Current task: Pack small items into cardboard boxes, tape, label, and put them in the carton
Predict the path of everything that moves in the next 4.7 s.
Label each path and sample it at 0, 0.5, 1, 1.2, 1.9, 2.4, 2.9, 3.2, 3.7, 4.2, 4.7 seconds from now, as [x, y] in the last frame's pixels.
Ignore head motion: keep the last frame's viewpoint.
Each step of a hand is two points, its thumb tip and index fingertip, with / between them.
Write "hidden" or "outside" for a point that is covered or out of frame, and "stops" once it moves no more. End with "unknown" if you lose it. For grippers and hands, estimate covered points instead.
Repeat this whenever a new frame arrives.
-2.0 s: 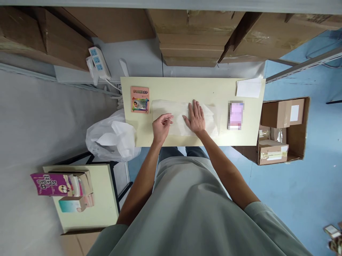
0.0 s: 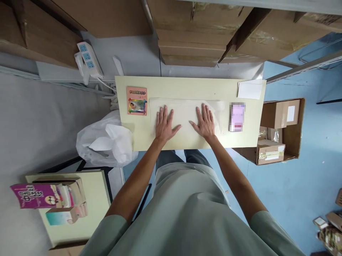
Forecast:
small pink illustrated book: [137, 101] [137, 101] [132, 102] [130, 102] [203, 118] [199, 117] [199, 118] [198, 118] [197, 116] stops
white foam wrapping sheet: [185, 117] [184, 117] [185, 114] [185, 114] [185, 114] [185, 114] [185, 114] [186, 113] [178, 111] stops
left hand: [182, 125]/[174, 110] [169, 117]/[166, 107] unknown
right hand: [189, 123]/[196, 109] [194, 122]/[202, 107] [168, 133]/[178, 116] [165, 133]/[174, 117] [210, 126]/[209, 127] [206, 125]/[205, 127] [218, 128]/[221, 126] [216, 128]/[215, 130] [195, 129]/[194, 130] [198, 109]/[196, 108] [198, 108]/[197, 108]

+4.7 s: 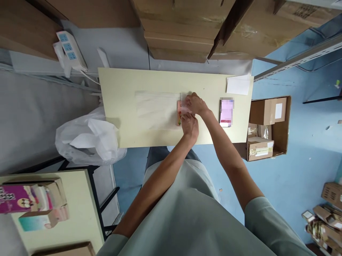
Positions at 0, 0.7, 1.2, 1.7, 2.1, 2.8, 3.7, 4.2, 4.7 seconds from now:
small pink illustrated book: [185, 112] [183, 110] [170, 114] [169, 113] [172, 114] [173, 115] [173, 119] [142, 105] [120, 92]
white foam wrapping sheet: [166, 107] [164, 107] [163, 114] [164, 113] [166, 113] [173, 114] [173, 119] [142, 104] [120, 91]
left hand: [197, 121]/[194, 117] [181, 122]/[184, 122] [165, 123]/[171, 126] [158, 121]/[158, 117] [162, 122]/[163, 111] [171, 126]/[163, 111] [168, 133]/[167, 124] [131, 119]/[133, 108] unknown
right hand: [188, 104]/[187, 104] [187, 105]/[183, 102] [172, 100]/[172, 100] [174, 103]/[176, 94] [180, 115]/[183, 111] [172, 126]/[168, 122] [185, 123]/[183, 121] [153, 111]/[152, 109] [134, 101]/[132, 100]

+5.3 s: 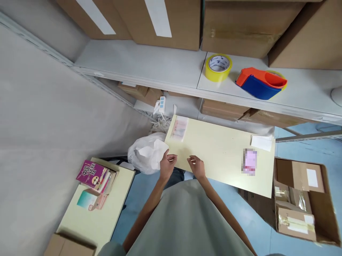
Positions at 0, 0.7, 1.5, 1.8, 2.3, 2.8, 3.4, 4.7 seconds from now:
folding brown cardboard box: [69, 247] [69, 247] [69, 247] outside outside outside [116, 234] [214, 155]
left hand: [176, 156]/[170, 149] [146, 189]/[144, 178] outside outside outside outside outside [196, 151]/[189, 146]
right hand: [188, 158]/[188, 157] [171, 181]/[172, 176] outside/[112, 255] outside outside outside outside [238, 168]/[246, 159]

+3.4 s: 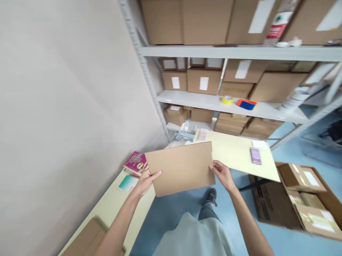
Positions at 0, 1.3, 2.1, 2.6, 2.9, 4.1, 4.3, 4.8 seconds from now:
folding brown cardboard box: [181, 169] [231, 137] [231, 135] [237, 134] [231, 133] [224, 141] [224, 139] [237, 136]
left hand: [162, 172]/[163, 169] [221, 129]/[216, 130] [222, 125]/[216, 127] [229, 126]/[221, 126] [224, 127]/[214, 125] [221, 134]/[215, 130] [224, 133]/[219, 127] [225, 135]/[227, 131]
right hand: [210, 166]/[208, 163] [246, 136]/[250, 138] unknown

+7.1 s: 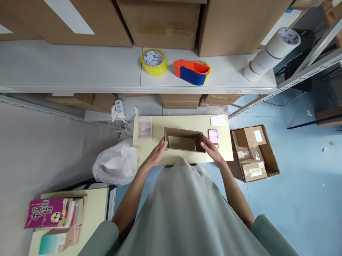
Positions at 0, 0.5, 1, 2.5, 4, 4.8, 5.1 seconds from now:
left hand: [167, 141]/[170, 135] [168, 147]/[166, 138] [165, 147]/[167, 138] [167, 144]/[172, 137] [169, 139]/[167, 135] [172, 140]/[174, 138] [171, 140]/[175, 140]
right hand: [201, 142]/[199, 133] [200, 134]/[200, 130] [201, 128]/[203, 130] [204, 146]/[203, 140] [195, 139]/[198, 136] [195, 140]/[193, 140] [195, 139]/[191, 140]

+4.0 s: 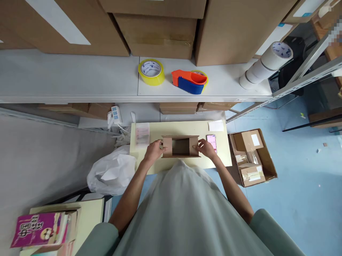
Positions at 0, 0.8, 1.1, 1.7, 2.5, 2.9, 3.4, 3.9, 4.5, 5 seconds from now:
orange and blue tape dispenser: [190, 81] [190, 81] [190, 81] [190, 81] [190, 81] [190, 81] [185, 80] [182, 101] [174, 145] [172, 156]
left hand: [168, 147]/[166, 142] [171, 148]/[172, 146] [170, 148]/[174, 148] [171, 147]/[173, 149] [169, 148]/[174, 148] [172, 143]/[177, 143] [170, 104]/[174, 99] [143, 123]/[145, 116] [138, 151]/[144, 146] [137, 158]/[143, 158]
right hand: [193, 146]/[197, 143] [193, 147]/[192, 148] [194, 147]/[190, 147] [193, 146]/[190, 148] [193, 146]/[190, 148] [193, 142]/[189, 145] [185, 86]/[191, 76] [181, 109]/[186, 97] [170, 156]/[175, 148] [167, 168]/[173, 151]

